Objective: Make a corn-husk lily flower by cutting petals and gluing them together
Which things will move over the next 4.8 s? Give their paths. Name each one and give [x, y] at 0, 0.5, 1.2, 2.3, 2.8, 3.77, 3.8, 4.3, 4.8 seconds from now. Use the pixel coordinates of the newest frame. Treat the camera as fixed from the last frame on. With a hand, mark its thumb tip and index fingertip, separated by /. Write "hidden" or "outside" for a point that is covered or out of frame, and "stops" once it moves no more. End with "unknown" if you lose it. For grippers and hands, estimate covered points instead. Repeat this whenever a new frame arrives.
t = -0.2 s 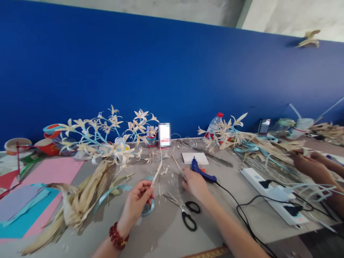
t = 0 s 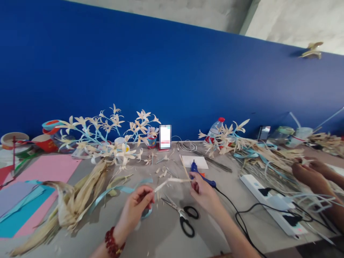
narrow pale corn-husk strip: [170, 181] [166, 186] [172, 177] [157, 188] [168, 182] [157, 184] [160, 185] [157, 198] [171, 189]
thin wooden stick: [187, 172] [162, 210] [160, 192] [164, 203] [161, 199] [162, 201] stops
left hand: [155, 193]/[154, 196] [156, 196]/[154, 203] [157, 196]/[158, 199] [157, 201]/[158, 207] [156, 200]/[158, 203] [157, 202]/[157, 206] [157, 202]/[157, 206] [158, 206]/[160, 209] [157, 202]/[157, 205]
right hand: [191, 190]/[187, 176] [161, 208]/[158, 199] [161, 192]/[164, 206] [164, 200]/[166, 218] [160, 202]/[159, 210] [160, 202]/[160, 217] [160, 202]/[159, 215] [162, 202]/[168, 223] [161, 202]/[164, 219]

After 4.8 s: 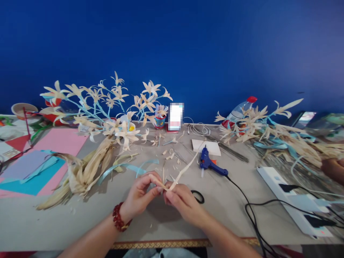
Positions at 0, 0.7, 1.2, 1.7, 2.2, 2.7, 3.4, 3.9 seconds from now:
narrow pale corn-husk strip: [179, 176] [174, 172] [168, 176] [174, 174] [166, 177] [174, 180] [174, 183] [165, 179]
left hand: [162, 187]/[162, 190] [161, 190]/[162, 189] [164, 194]/[164, 195] [163, 192]/[164, 194] [164, 194]/[164, 195] [162, 192]/[161, 194] [164, 194]/[163, 195] [165, 194]/[164, 195]
right hand: [167, 189]/[168, 204] [171, 188]/[175, 206] [169, 191]/[175, 211] [166, 193]/[167, 205] [169, 191]/[175, 211] [172, 191]/[178, 211] [172, 190]/[179, 210] [169, 191]/[173, 209]

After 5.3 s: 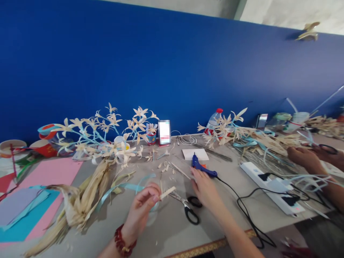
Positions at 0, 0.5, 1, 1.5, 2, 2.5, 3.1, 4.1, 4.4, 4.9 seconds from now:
narrow pale corn-husk strip: [167, 193] [161, 184] [159, 181] [152, 185] [153, 188] [151, 187] [149, 186] stops
black-handled scissors: [185, 204] [186, 204] [194, 209] [173, 224] [167, 217] [164, 212] [161, 214] [163, 211] [163, 210] [166, 211]
left hand: [157, 195]/[158, 202] [155, 189]/[156, 194] [156, 191]/[156, 191] [153, 186]/[153, 188] [153, 185]/[152, 187] [150, 184]/[148, 186] [148, 182]/[145, 183] [156, 189]/[154, 193] stops
right hand: [194, 179]/[190, 171] [200, 215]/[194, 207] [201, 218]/[203, 216] [179, 242]/[180, 234] [172, 233]/[172, 227] [168, 229]/[169, 222] [165, 229]/[167, 224] [163, 227]/[169, 222] [169, 224]/[172, 222] [167, 226]/[176, 225]

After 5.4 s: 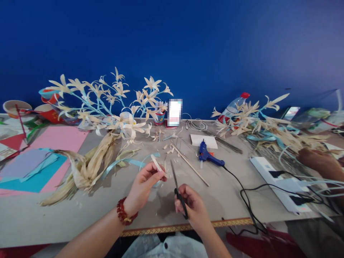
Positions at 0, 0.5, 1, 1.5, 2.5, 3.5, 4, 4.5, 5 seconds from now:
narrow pale corn-husk strip: [157, 164] [157, 167] [160, 171] [169, 180] [164, 175] [165, 181] [166, 183] [170, 188] [171, 174]
black-handled scissors: [177, 190] [178, 179] [184, 174] [182, 183] [169, 191] [173, 196] [179, 197] [182, 182] [190, 183]
left hand: [163, 172]/[163, 173] [163, 173]/[162, 175] [166, 181]/[165, 183] [166, 189]/[172, 185] [164, 177]/[163, 183] [165, 182]/[162, 186] [167, 184]/[164, 187] [171, 188]/[171, 189] [170, 185]/[172, 186]
right hand: [173, 199]/[179, 198] [169, 191]/[175, 185] [170, 185]/[180, 178] [176, 190]/[181, 183] [169, 204]/[170, 200] [174, 209]/[178, 204] [178, 208]/[185, 203] [172, 198]/[180, 185] [173, 187]/[182, 181]

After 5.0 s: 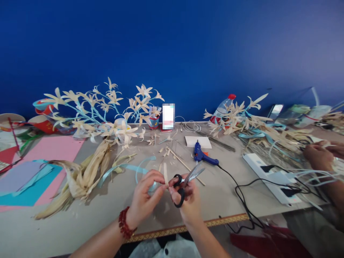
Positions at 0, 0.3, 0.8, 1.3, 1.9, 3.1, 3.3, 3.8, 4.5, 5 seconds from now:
narrow pale corn-husk strip: [166, 176] [158, 169] [157, 166] [156, 164] [156, 164] [157, 164] [157, 164] [158, 166] [161, 178] [161, 181]
black-handled scissors: [184, 183] [173, 186] [167, 199] [166, 197] [166, 196] [167, 197] [167, 196] [169, 198] [176, 187] [176, 176]
left hand: [165, 186]/[167, 187] [159, 177]/[159, 181] [158, 178]/[157, 182] [158, 176]/[157, 182] [158, 177]/[156, 182] [159, 181]/[156, 186] [158, 180]/[155, 186] [160, 181]/[156, 186] [162, 180]/[159, 184] [165, 182]/[162, 184]
right hand: [168, 188]/[176, 182] [166, 196]/[173, 194] [163, 210]/[170, 207] [161, 209]/[169, 206] [161, 207]/[169, 206] [164, 207]/[172, 207] [165, 207]/[172, 208] [166, 206]/[174, 208] [169, 196]/[178, 193] [164, 187]/[171, 177]

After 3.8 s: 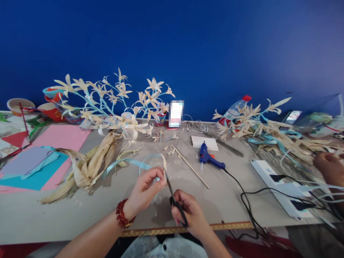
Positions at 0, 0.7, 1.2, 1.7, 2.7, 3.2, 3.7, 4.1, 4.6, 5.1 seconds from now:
narrow pale corn-husk strip: [164, 164] [167, 177] [167, 181] [165, 177] [165, 179] [166, 181] [166, 185] stops
black-handled scissors: [174, 198] [182, 188] [183, 177] [178, 188] [177, 197] [178, 197] [180, 198] [181, 198] [181, 198] [189, 191]
left hand: [166, 180]/[162, 185] [169, 179]/[164, 183] [172, 182]/[168, 184] [167, 176]/[164, 181] [168, 179]/[162, 182] [168, 180]/[161, 183] [169, 182]/[162, 186] [171, 183]/[164, 187] [171, 185]/[163, 187] [169, 180]/[165, 186]
right hand: [171, 207]/[178, 209] [175, 197]/[183, 194] [169, 187]/[178, 178] [178, 199]/[181, 196] [174, 210]/[182, 205] [177, 210]/[184, 205] [178, 211]/[187, 206] [178, 215]/[188, 205] [177, 214]/[189, 206] [183, 200]/[194, 199]

